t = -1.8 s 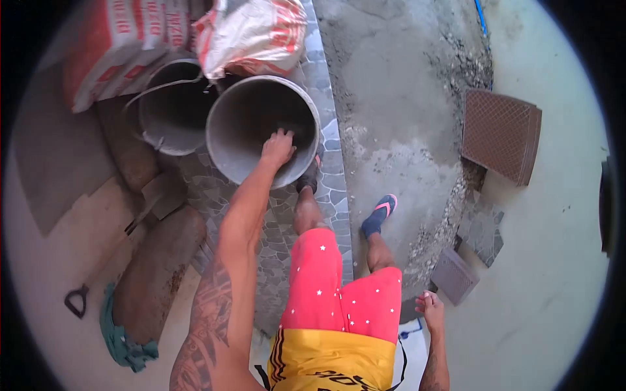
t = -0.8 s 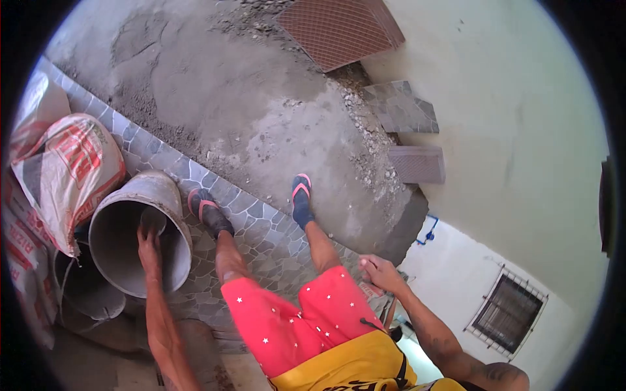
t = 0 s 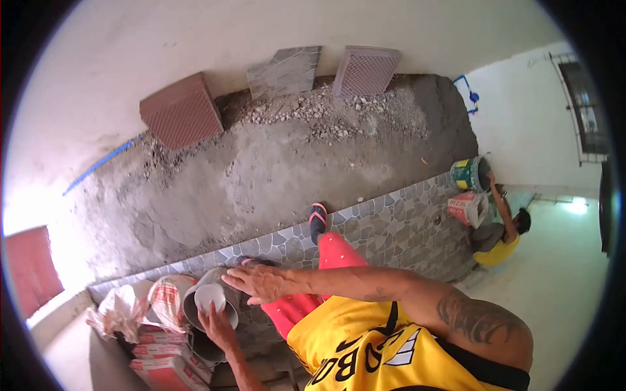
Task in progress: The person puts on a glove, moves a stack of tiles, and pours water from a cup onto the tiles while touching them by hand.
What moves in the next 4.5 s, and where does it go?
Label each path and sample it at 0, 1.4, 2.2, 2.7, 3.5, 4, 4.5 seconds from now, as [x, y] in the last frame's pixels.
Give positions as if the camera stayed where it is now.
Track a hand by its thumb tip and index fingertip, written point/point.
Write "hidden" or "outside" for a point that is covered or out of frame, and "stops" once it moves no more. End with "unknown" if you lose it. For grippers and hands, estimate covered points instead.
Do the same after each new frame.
clear plastic cup: [209, 299] [436, 39] [388, 44] [379, 43] [393, 50] [413, 55] [413, 55]
left hand: [221, 312]/[211, 303] [438, 45]/[433, 41] [398, 107]/[386, 106] [402, 111]/[390, 112] stops
right hand: [253, 302]/[226, 276] [431, 47]/[443, 33] [388, 48]/[388, 36] [381, 47]/[379, 35] [394, 52]/[394, 42] [413, 56]/[414, 47] [413, 57]/[414, 47]

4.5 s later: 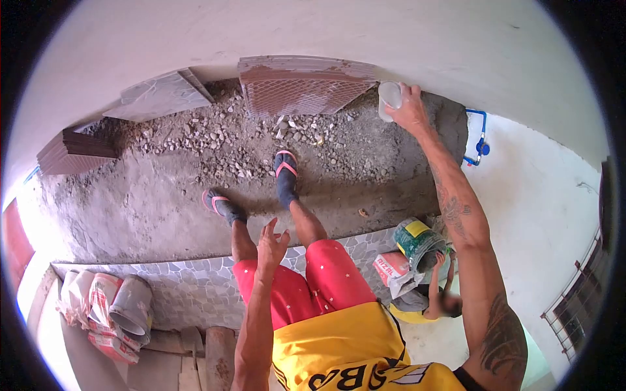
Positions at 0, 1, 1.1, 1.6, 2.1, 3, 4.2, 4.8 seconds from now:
clear plastic cup: [389, 100] [311, 86] [302, 85] [275, 84] [285, 85] [388, 91] [331, 77] [297, 75]
left hand: [287, 232]/[275, 219] [284, 238]/[271, 225] [285, 238]/[272, 226] [285, 239]/[272, 227] [284, 240]/[271, 227] [285, 237]/[273, 224] [279, 242]/[267, 229] [277, 246]/[265, 233]
right hand: [387, 105]/[402, 81] [314, 96]/[319, 64] [307, 96]/[312, 64] [283, 97]/[285, 65] [294, 100]/[296, 69] [388, 98]/[400, 77] [336, 85]/[343, 61] [299, 78]/[305, 52]

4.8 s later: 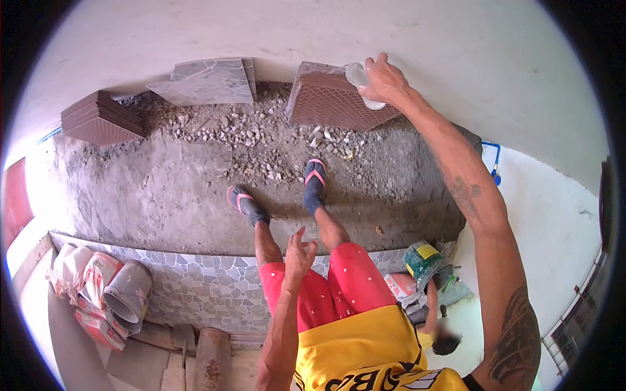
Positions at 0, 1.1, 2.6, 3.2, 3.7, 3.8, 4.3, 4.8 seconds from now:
clear plastic cup: [363, 85] [381, 91] [440, 122] [435, 119] [419, 110] [414, 107] [384, 97] [360, 90]
left hand: [313, 242]/[302, 229] [313, 237]/[301, 224] [320, 238]/[308, 223] [318, 240]/[307, 225] [315, 242]/[304, 228] [314, 242]/[302, 228] [304, 242]/[292, 228] [298, 244]/[286, 231]
right hand: [365, 88]/[372, 67] [381, 89]/[387, 74] [442, 119]/[448, 110] [436, 115]/[442, 105] [421, 103]/[423, 95] [416, 101]/[418, 92] [385, 85]/[384, 78] [360, 78]/[360, 71]

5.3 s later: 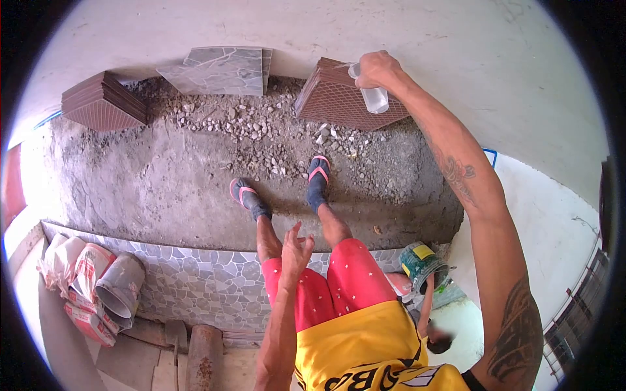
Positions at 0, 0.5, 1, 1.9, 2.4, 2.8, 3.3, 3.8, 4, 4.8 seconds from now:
clear plastic cup: [372, 91] [383, 100] [422, 117] [439, 124] [409, 103] [394, 99] [382, 97] [377, 95] [377, 94] [426, 110]
right hand: [371, 79]/[370, 73] [385, 90]/[383, 84] [423, 108]/[424, 102] [439, 116]/[441, 109] [408, 92]/[409, 83] [393, 88]/[395, 77] [374, 87]/[381, 71] [370, 84]/[375, 72] [370, 82]/[375, 70] [423, 100]/[424, 90]

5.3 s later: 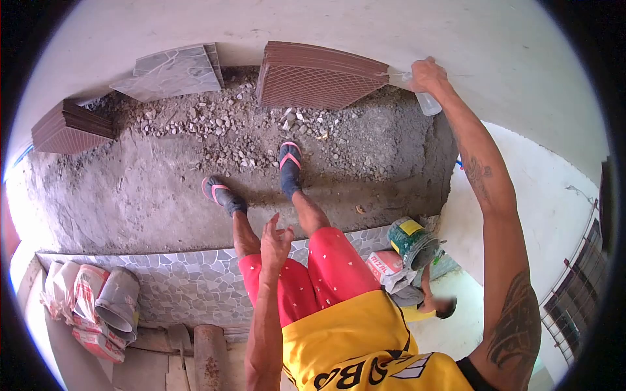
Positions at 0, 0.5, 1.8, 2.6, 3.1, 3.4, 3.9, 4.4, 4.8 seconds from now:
clear plastic cup: [424, 96] [379, 107] [118, 330] [115, 306] [112, 307] [111, 308] [109, 309] [86, 309] [81, 274]
left hand: [290, 229]/[277, 215] [286, 226]/[272, 212] [126, 333]/[111, 324] [110, 305]/[109, 308] [114, 304]/[118, 301] [111, 309]/[113, 305] [111, 306]/[103, 307] [91, 313]/[78, 310] [92, 289]/[61, 264]
right hand: [417, 81]/[419, 73] [369, 101]/[380, 89] [124, 343]/[111, 319] [131, 314]/[129, 303] [141, 308]/[142, 298] [137, 306]/[137, 295] [124, 312]/[120, 299] [102, 314]/[86, 292] [90, 285]/[82, 252]

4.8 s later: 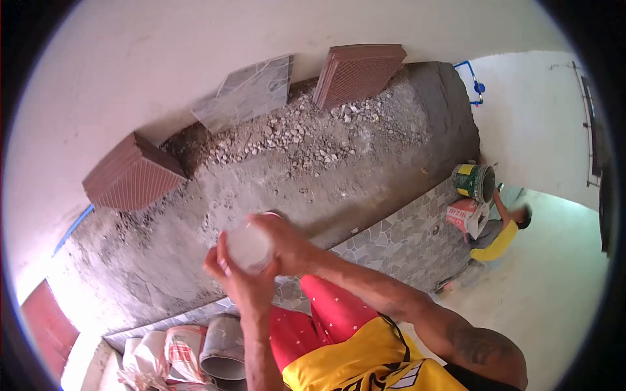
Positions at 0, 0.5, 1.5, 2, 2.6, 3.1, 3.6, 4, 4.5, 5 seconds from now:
clear plastic cup: [248, 248] [416, 102] [433, 59] [422, 53] [419, 52] [408, 48] [423, 54] [428, 57] [425, 57] [419, 53]
left hand: [270, 261]/[220, 235] [432, 129]/[410, 69] [376, 66]/[374, 54] [376, 71]/[374, 55] [379, 74]/[377, 59] [377, 74]/[374, 58] [378, 76]/[376, 58] [377, 71]/[375, 57] [379, 78]/[381, 63] [375, 72]/[374, 64]
right hand: [257, 267]/[246, 221] [417, 118]/[415, 100] [429, 66]/[438, 54] [418, 59]/[426, 47] [416, 58]/[422, 46] [406, 55]/[409, 42] [421, 58]/[427, 48] [425, 61]/[431, 51] [422, 60]/[428, 51] [417, 56]/[422, 48]

